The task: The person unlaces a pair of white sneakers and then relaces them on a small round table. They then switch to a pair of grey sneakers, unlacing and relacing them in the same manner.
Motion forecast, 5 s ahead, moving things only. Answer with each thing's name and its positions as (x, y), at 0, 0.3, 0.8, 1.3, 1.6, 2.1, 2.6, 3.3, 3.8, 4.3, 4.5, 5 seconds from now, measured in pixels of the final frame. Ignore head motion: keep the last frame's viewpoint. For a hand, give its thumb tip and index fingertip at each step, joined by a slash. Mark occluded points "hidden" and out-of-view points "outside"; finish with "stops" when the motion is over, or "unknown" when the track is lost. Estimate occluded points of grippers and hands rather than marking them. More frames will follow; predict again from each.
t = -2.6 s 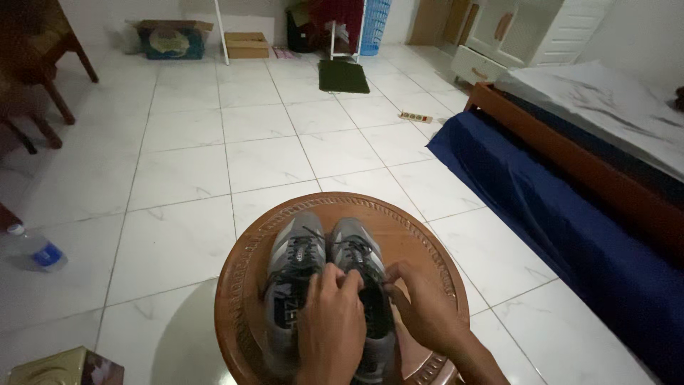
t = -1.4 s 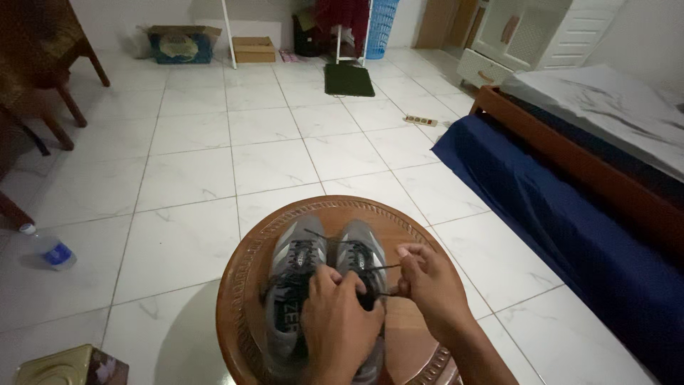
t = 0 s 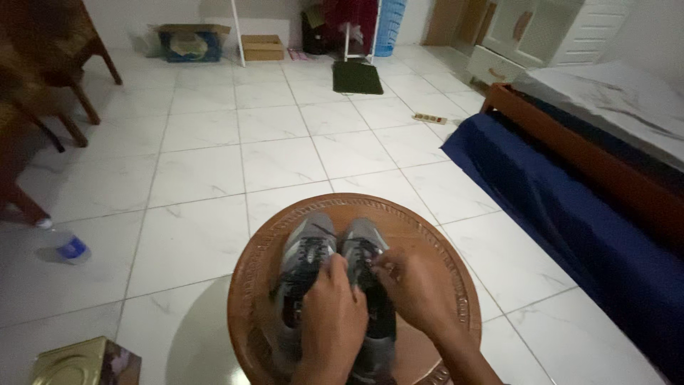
black shoelace: (367, 260) (388, 276) (366, 251) (366, 253) (362, 257) (360, 260) (362, 258) (357, 260) (368, 261) (364, 258) (364, 257) (372, 257)
left hand: (357, 288)/(341, 270) (353, 289)/(341, 275) (354, 288)/(350, 280) (354, 292)/(346, 276) (357, 291)/(348, 279) (355, 288)/(343, 289) (353, 286)/(340, 288) (350, 286)/(338, 289) (351, 288)/(339, 289) (354, 288)/(342, 289) (352, 289)/(341, 292) (351, 285)/(339, 282)
right hand: (374, 272)/(372, 264) (426, 235)/(416, 242) (366, 270)/(364, 260) (379, 203)/(375, 239) (352, 209)/(333, 197) (360, 284)/(361, 274) (371, 284)/(373, 257) (357, 288)/(356, 280) (391, 272)/(393, 277) (359, 293)/(359, 281) (363, 291)/(359, 283) (388, 271)/(390, 261)

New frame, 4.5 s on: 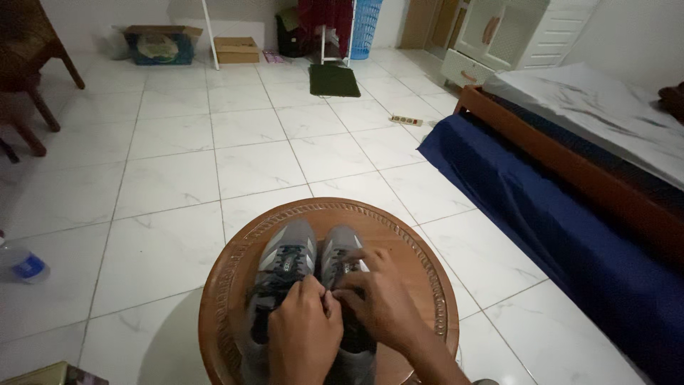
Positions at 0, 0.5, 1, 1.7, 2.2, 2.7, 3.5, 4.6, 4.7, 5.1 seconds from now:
black shoelace: (342, 263) (350, 263) (344, 262) (357, 276) (350, 270) (351, 267) stops
left hand: (330, 296)/(319, 300) (330, 292)/(318, 289) (331, 292)/(319, 292) (337, 293)/(332, 265) (327, 273)/(325, 272) (351, 297)/(349, 284) (329, 286)/(333, 259) (336, 283)/(341, 262) (346, 295)/(350, 273) (343, 282)/(346, 274)
right hand: (341, 297)/(338, 289) (366, 276)/(368, 266) (341, 290)/(344, 288) (405, 298)/(413, 283) (368, 311)/(377, 283) (367, 313)/(375, 288) (363, 312)/(375, 295) (361, 319)/(368, 297) (357, 317)/(369, 293) (361, 317)/(368, 292)

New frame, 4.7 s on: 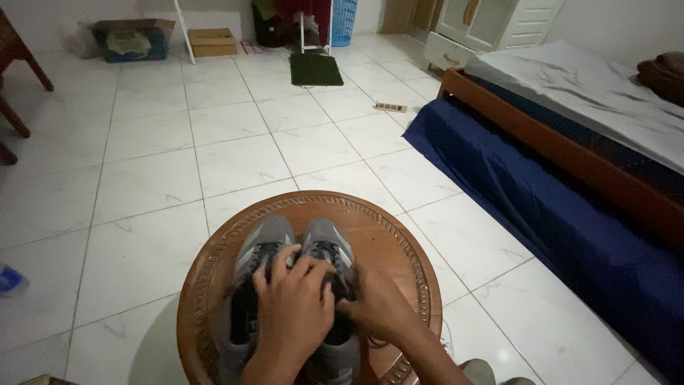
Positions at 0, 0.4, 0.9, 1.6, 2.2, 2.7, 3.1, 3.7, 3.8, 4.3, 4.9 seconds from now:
black shoelace: (329, 258) (326, 255) (311, 258) (323, 266) (322, 261) (342, 263) (335, 257) (321, 257) (320, 257) (331, 259) (318, 250)
left hand: (326, 287)/(329, 265) (322, 275)/(325, 266) (272, 252)/(270, 255) (311, 283)/(307, 265) (313, 291)/(301, 266) (309, 286)/(294, 268) (313, 275)/(300, 270) (308, 283)/(298, 275) (309, 282)/(298, 269) (309, 279)/(297, 274) (310, 275)/(299, 275)
right hand: (339, 308)/(351, 283) (343, 308)/(350, 282) (342, 304)/(358, 278) (325, 287)/(326, 268) (326, 285)/(321, 271) (341, 265)/(349, 263) (323, 275)/(325, 262) (327, 269)/(318, 253) (318, 275)/(318, 261) (352, 254)/(357, 259) (315, 273)/(317, 263)

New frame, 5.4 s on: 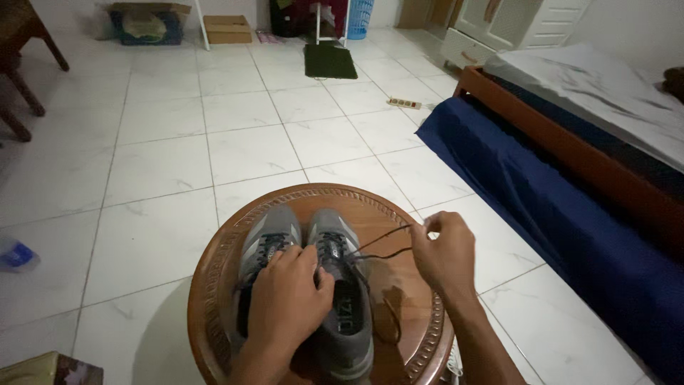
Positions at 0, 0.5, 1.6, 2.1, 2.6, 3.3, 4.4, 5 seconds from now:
black shoelace: (374, 251) (346, 257) (365, 270) (352, 282) (338, 249) (342, 252) (340, 255) (348, 259)
left hand: (323, 269)/(311, 268) (332, 273)/(331, 250) (329, 272)/(335, 253) (332, 268)/(334, 259) (323, 249)/(323, 250) (343, 266)/(338, 262) (323, 253)/(320, 255) (345, 270)/(343, 252)
right hand: (414, 230)/(417, 231) (351, 287)/(362, 255) (361, 259)/(369, 280) (364, 303)/(382, 320) (358, 279)/(365, 276) stops

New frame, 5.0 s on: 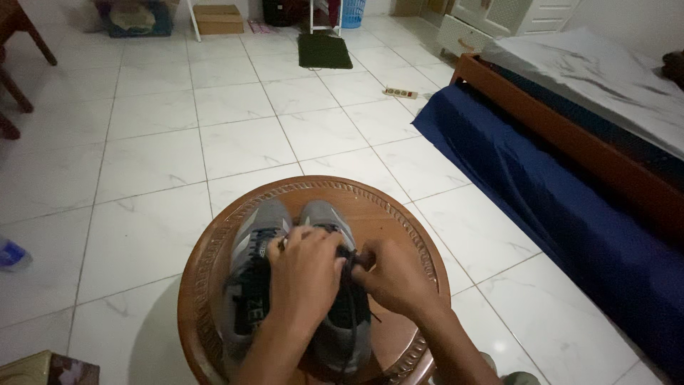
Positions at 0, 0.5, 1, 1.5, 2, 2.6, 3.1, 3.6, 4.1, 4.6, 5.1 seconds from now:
black shoelace: (344, 250) (321, 241) (339, 248) (333, 243) (337, 246) (359, 249) (335, 238) (335, 238) (336, 241) (335, 240) (325, 234)
left hand: (340, 261)/(338, 243) (280, 236)/(275, 229) (325, 251)/(327, 252) (327, 250)/(313, 235) (316, 268)/(323, 240) (334, 253)/(332, 237) (328, 240)/(327, 234) (334, 245)/(333, 243) (336, 243)/(330, 249) (330, 228)/(327, 211) (300, 234)/(300, 230)
right hand: (356, 273)/(364, 272) (354, 271)/(366, 273) (354, 273)/(366, 273) (349, 274)/(356, 250) (345, 245)/(354, 246) (396, 259)/(398, 220) (355, 269)/(360, 260) (351, 265)/(358, 256) (349, 265)/(354, 259) (350, 268)/(360, 264) (349, 266)/(362, 263)

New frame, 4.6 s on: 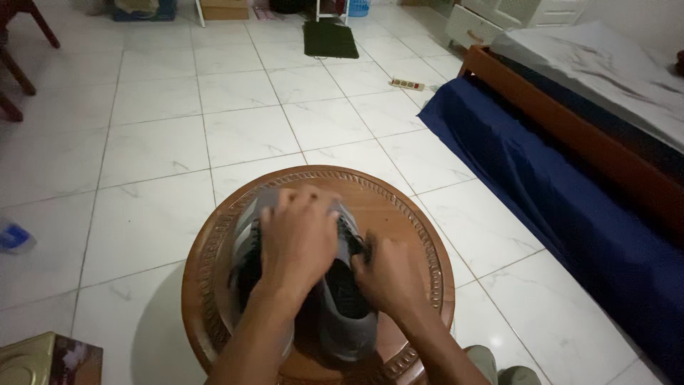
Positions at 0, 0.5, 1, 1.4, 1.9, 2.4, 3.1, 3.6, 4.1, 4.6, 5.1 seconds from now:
grey sneaker with white stripes: (342, 274) (340, 272) (343, 272) (337, 271) (339, 272) (338, 272) (335, 277) (329, 270) stops
black shoelace: (342, 230) (332, 225) (343, 229) (324, 223) (337, 225) (338, 228) (358, 195) (327, 224) (333, 227) (330, 227) (328, 225)
left hand: (337, 218)/(334, 201) (307, 224)/(307, 220) (346, 241)/(340, 236) (296, 216)/(296, 214) (336, 217)/(330, 189) (341, 241)/(338, 241) (373, 195)/(374, 194) (422, 200)/(425, 195) (302, 234)/(306, 219) (314, 239)/(304, 237) (312, 237)/(303, 238)
right hand: (357, 259)/(366, 255) (356, 257)/(368, 254) (356, 259)/(365, 255) (357, 257)/(365, 254) (352, 257)/(364, 252) (356, 256)/(367, 256) (347, 263)/(361, 254) (388, 213)/(372, 220) (396, 249)/(391, 241) (327, 240)/(323, 227) (330, 235)/(333, 235)

